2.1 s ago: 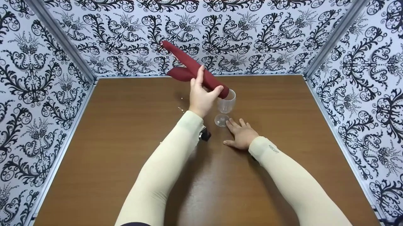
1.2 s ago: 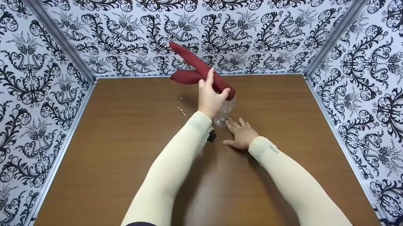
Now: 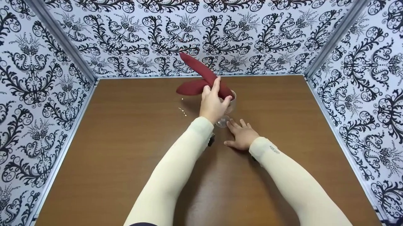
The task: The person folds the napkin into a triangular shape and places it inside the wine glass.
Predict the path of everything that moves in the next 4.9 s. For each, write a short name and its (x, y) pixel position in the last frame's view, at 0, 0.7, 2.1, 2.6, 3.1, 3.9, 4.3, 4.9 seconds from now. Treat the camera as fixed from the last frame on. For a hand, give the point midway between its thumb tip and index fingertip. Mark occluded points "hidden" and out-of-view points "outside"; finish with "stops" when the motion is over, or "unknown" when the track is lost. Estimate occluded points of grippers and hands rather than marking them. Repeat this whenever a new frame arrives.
dark red cloth napkin: (207, 80) (209, 83) (214, 81) (217, 81) (217, 82) (218, 84) stops
left hand: (227, 87) (227, 90) (231, 92) (233, 95) (233, 95) stops

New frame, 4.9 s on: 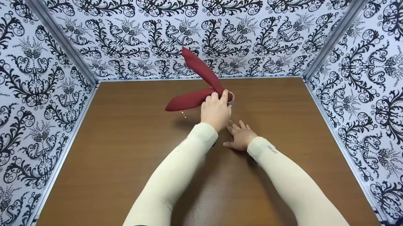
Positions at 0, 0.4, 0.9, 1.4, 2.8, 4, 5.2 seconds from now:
dark red cloth napkin: (215, 87) (216, 87) (215, 88) (215, 88) (215, 88) (210, 91) (227, 94)
left hand: (230, 99) (228, 98) (205, 99) (194, 100) stops

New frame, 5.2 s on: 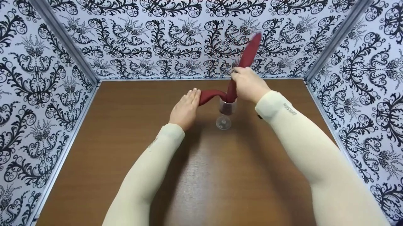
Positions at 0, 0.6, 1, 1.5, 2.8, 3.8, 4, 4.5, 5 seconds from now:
left hand: (198, 99) (210, 95) (220, 97) stops
right hand: (235, 84) (241, 85) (242, 86) (236, 94) (239, 97) stops

